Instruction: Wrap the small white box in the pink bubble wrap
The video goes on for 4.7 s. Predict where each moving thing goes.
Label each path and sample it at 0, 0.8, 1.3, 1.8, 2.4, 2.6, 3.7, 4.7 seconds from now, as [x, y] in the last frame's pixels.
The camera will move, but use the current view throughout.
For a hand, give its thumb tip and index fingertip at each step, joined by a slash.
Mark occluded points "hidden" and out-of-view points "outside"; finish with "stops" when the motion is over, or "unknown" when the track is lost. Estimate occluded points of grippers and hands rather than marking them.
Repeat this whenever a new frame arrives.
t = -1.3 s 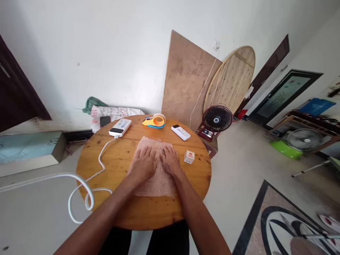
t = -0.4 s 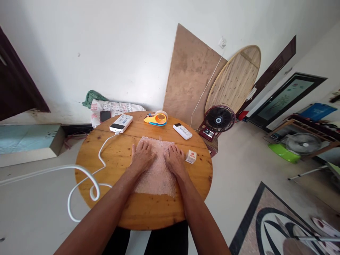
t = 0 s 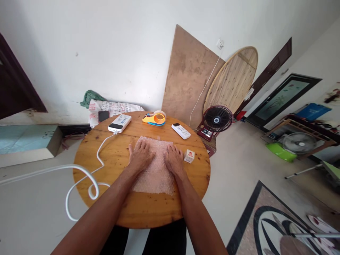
left hand: [153, 152]/[150, 145] [158, 160]/[157, 154] [158, 162]/[156, 153] [149, 153]/[151, 151] [148, 153]/[151, 151] [148, 152]/[150, 152] [152, 156]/[154, 155] [165, 175]/[167, 167]

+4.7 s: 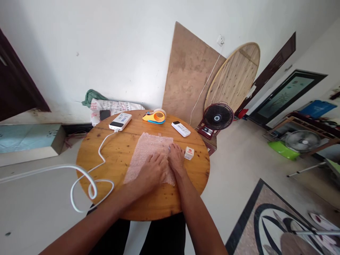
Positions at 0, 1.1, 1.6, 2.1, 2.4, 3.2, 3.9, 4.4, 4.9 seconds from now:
small white box: [189, 153] [190, 147] [159, 154] [157, 155] stops
left hand: [164, 171]/[166, 163] [166, 181]/[169, 173] [166, 182]/[171, 171] [144, 161]/[145, 152] [143, 160]/[143, 151] [149, 162]/[147, 147] [149, 163]/[150, 148] [147, 161]/[147, 147] [143, 164]/[147, 156]
right hand: [171, 150]/[169, 145] [188, 149]/[192, 141] [158, 155]/[156, 146] unknown

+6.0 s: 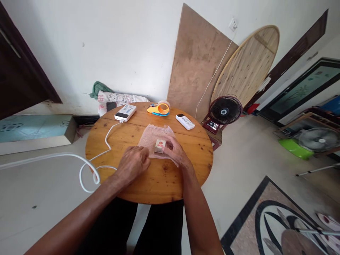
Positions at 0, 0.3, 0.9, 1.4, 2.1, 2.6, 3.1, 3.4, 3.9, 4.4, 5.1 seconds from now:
left hand: [146, 158]/[147, 159] [150, 142]/[152, 143] [156, 141]/[156, 135] [159, 140]/[157, 142] [157, 143]/[157, 141] [158, 143]/[158, 142] [157, 143]/[157, 141] [149, 141]/[151, 138] [145, 141]/[143, 138] [143, 143]/[136, 137] [155, 145]/[155, 146]
right hand: [163, 149]/[163, 137] [168, 148]/[167, 139] [170, 143]/[171, 146] [168, 144]/[169, 145] [172, 146]/[171, 144] [165, 145]/[163, 140] [159, 149]/[158, 147] stops

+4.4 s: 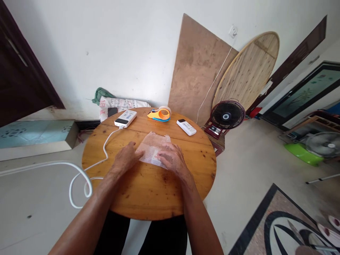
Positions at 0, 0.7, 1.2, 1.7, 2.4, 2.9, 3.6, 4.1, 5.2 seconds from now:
pink bubble wrap: [155, 149] [162, 147] [162, 148] [163, 148] [165, 150] [166, 151] [164, 151] [163, 149] [159, 148]
left hand: [142, 151]/[135, 144] [155, 152]/[154, 154] [157, 159]/[156, 161] [156, 159]/[157, 162] [156, 163]/[161, 162] [155, 162]/[159, 163] [156, 163]/[163, 160] [157, 165]/[162, 163] [156, 163]/[162, 164]
right hand: [158, 157]/[158, 156] [159, 157]/[158, 154] [161, 159]/[161, 153] [163, 159]/[162, 153] [170, 151]/[168, 151] [173, 149]/[172, 149] [168, 155]/[170, 158] [168, 154]/[170, 147] [167, 154]/[171, 146]

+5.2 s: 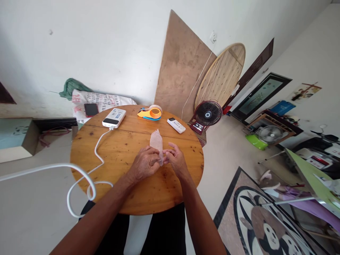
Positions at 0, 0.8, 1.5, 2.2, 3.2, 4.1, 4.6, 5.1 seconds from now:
left hand: [156, 161]/[162, 162] [151, 155]/[153, 154] [160, 152]/[157, 155] [156, 155]/[157, 155] [155, 156]/[162, 150] [155, 156]/[161, 151] [156, 155]/[160, 150] [158, 155]/[159, 157]
right hand: [166, 153]/[168, 144] [159, 161]/[159, 144] [159, 160]/[158, 142] [161, 140]/[160, 138] [161, 141]/[158, 138] [159, 142]/[158, 142] [160, 139]/[160, 140] [160, 139]/[160, 140]

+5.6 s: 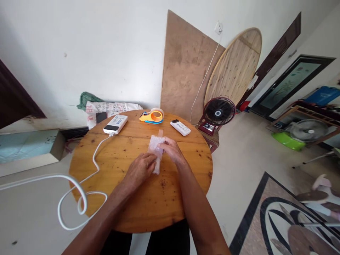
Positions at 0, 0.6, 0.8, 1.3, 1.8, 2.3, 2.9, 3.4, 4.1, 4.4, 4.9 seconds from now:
pink bubble wrap: [156, 153] [153, 159] [152, 162] [152, 166] [152, 167] [152, 169] [151, 170] [154, 168] [153, 170] stops
left hand: [153, 162]/[157, 159] [152, 162]/[147, 147] [151, 162]/[152, 151] [151, 162]/[150, 162] [148, 166]/[151, 160] [142, 175]/[147, 168] [148, 172]/[155, 160] [153, 161]/[153, 167] [154, 170]/[158, 162] stops
right hand: [159, 145]/[158, 144] [157, 157]/[155, 155] [156, 162]/[157, 162] [156, 167]/[153, 167] [158, 170]/[154, 170] [157, 181]/[153, 171] [159, 176]/[153, 170] [158, 164]/[156, 162] [155, 171]/[155, 163] stops

